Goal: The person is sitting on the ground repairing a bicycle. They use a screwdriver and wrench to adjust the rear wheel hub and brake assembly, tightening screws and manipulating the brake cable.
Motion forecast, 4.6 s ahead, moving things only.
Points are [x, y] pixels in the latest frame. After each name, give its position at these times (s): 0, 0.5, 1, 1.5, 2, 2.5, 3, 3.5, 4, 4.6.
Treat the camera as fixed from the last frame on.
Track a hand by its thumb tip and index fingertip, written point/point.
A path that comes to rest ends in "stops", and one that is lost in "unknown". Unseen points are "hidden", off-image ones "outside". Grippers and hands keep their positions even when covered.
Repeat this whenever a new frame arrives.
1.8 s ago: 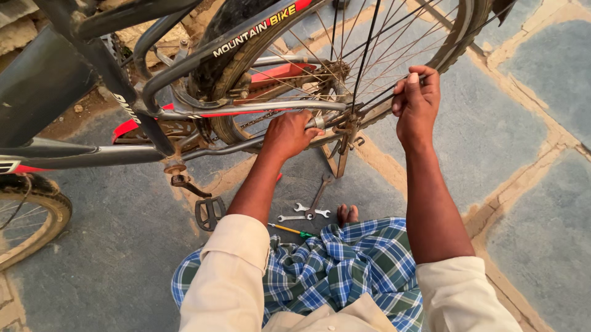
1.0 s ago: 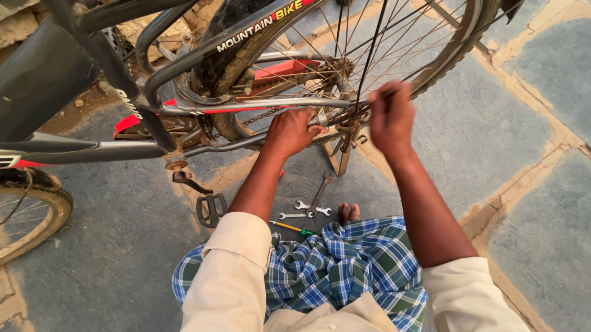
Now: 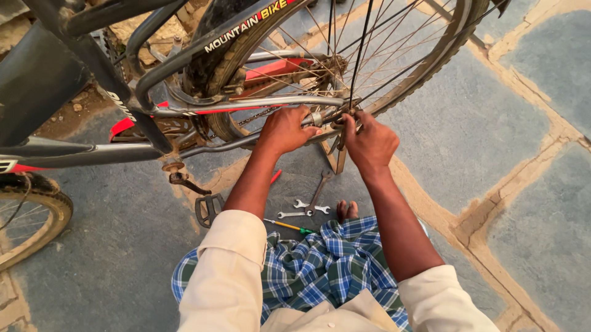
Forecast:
large dark open-ended wrench: [318, 192] [318, 192] [318, 192] [318, 192] [317, 183] [322, 180] [313, 180] [307, 175] [347, 153] [321, 149]
small dark wrench: [343, 136] [341, 140] [309, 193] [302, 212] stops
right hand: [346, 115]/[356, 114] [348, 121]/[359, 113] [316, 178]/[317, 185] [321, 197]/[318, 192] [314, 197]/[315, 192] [313, 195]/[318, 183] [313, 193]/[319, 182] [315, 194]/[311, 185] [365, 163]/[365, 150] [354, 158]/[349, 146]

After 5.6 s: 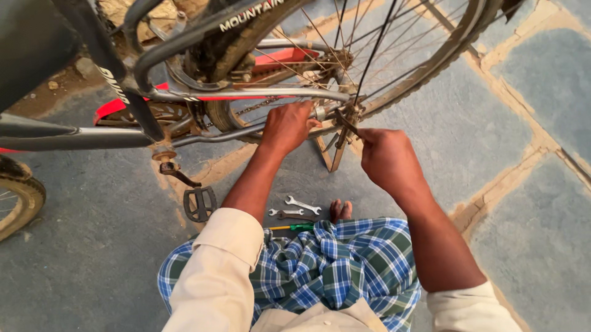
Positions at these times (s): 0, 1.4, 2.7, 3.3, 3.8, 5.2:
large dark open-ended wrench: [356, 130] [359, 123] [352, 129] [348, 133] [344, 135] [347, 131]
right hand: [369, 143]/[359, 132] [378, 132]/[361, 123] [370, 146]/[353, 129] [364, 156]/[350, 135] [354, 159]/[344, 138] [364, 157]/[347, 133]

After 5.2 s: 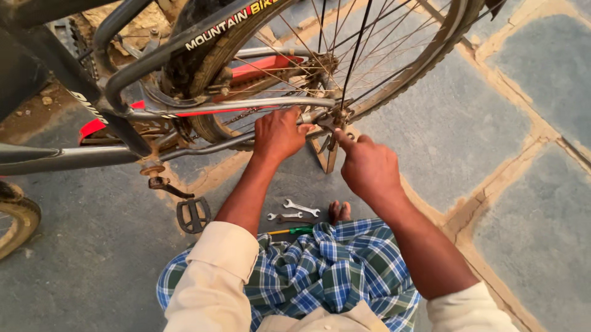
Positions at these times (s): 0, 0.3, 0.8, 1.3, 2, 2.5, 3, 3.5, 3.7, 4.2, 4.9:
large dark open-ended wrench: [337, 133] [334, 138] [334, 136] [326, 140] [333, 145] [331, 143] [334, 139] [334, 134] [336, 133] [332, 138] [336, 126]
right hand: [356, 158]/[337, 135] [345, 166]/[333, 141] [347, 162]/[333, 136] [329, 166]/[325, 142] [337, 161]/[338, 151] [331, 155]/[334, 139] [337, 154]/[334, 138] [344, 147]/[331, 133] [349, 145]/[333, 128] [336, 155]/[328, 133] [343, 142]/[329, 128]

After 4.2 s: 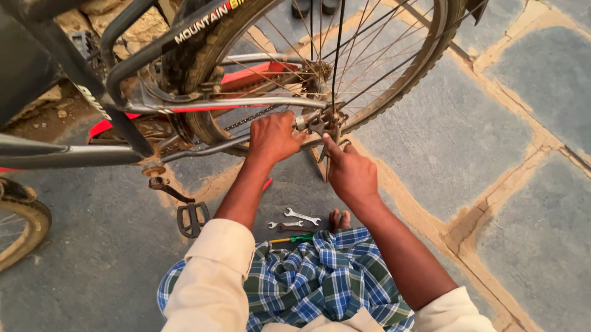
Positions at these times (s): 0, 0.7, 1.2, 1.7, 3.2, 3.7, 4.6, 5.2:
large dark open-ended wrench: [329, 140] [332, 128] [332, 130] [331, 134] [330, 137] [332, 138] [336, 144] [336, 143]
green and yellow screwdriver: [287, 240] [287, 240] [287, 240] [287, 240] [287, 240] [287, 240] [289, 234] [287, 206]
left hand: [305, 136]/[290, 126] [304, 129]/[288, 124] [304, 129]/[288, 128] [304, 131]/[288, 126] [301, 138]/[288, 124] [296, 138]/[292, 118] [283, 233]/[282, 230] [282, 208]/[285, 202]
right hand: [332, 157]/[325, 136] [339, 144]/[325, 131] [342, 142]/[328, 127] [338, 149]/[324, 130] [335, 149]/[324, 132] [334, 147]/[324, 131] [335, 147]/[342, 127] [335, 149]/[335, 135]

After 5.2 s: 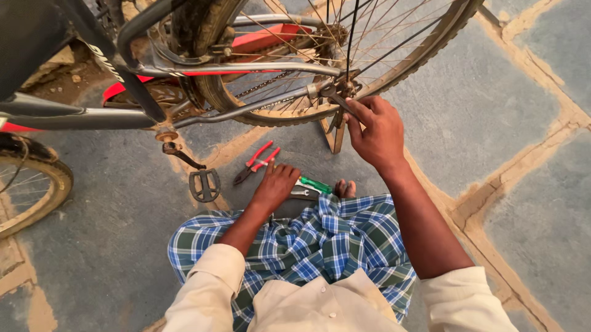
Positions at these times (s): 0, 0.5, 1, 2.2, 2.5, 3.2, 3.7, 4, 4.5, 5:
large dark open-ended wrench: [347, 107] [356, 115] stops
green and yellow screwdriver: [295, 178] [312, 169] [339, 158] [328, 151] [325, 150] [327, 151] [327, 155] [332, 155] [326, 154] [325, 155]
left hand: [291, 179]/[293, 174] [306, 169]/[312, 163] [298, 115]/[296, 107] [304, 101]/[306, 97] [303, 101]/[306, 98] [306, 105]/[305, 99] [316, 111]/[325, 115] [312, 113]/[320, 115] [300, 105]/[303, 98] [302, 104]/[305, 99]
right hand: [347, 117]/[348, 102] [348, 128]/[358, 111] [341, 182]/[341, 169] [333, 168]/[329, 155] [324, 173]/[330, 154] [328, 177]/[327, 158] [344, 170]/[335, 162] [339, 177]/[336, 161] [335, 180]/[338, 156] [337, 170]/[320, 165]

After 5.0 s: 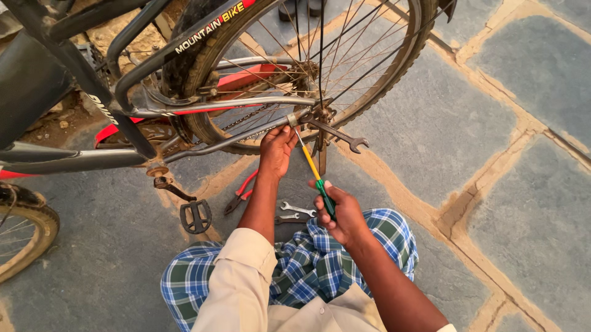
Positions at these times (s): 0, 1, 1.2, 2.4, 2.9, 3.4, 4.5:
right hand: [327, 185]/[312, 183] [326, 186]/[314, 180] [323, 186]/[319, 174] [328, 182]/[315, 182] [322, 185]/[326, 170] [325, 189]/[313, 180] [332, 187]/[317, 182]

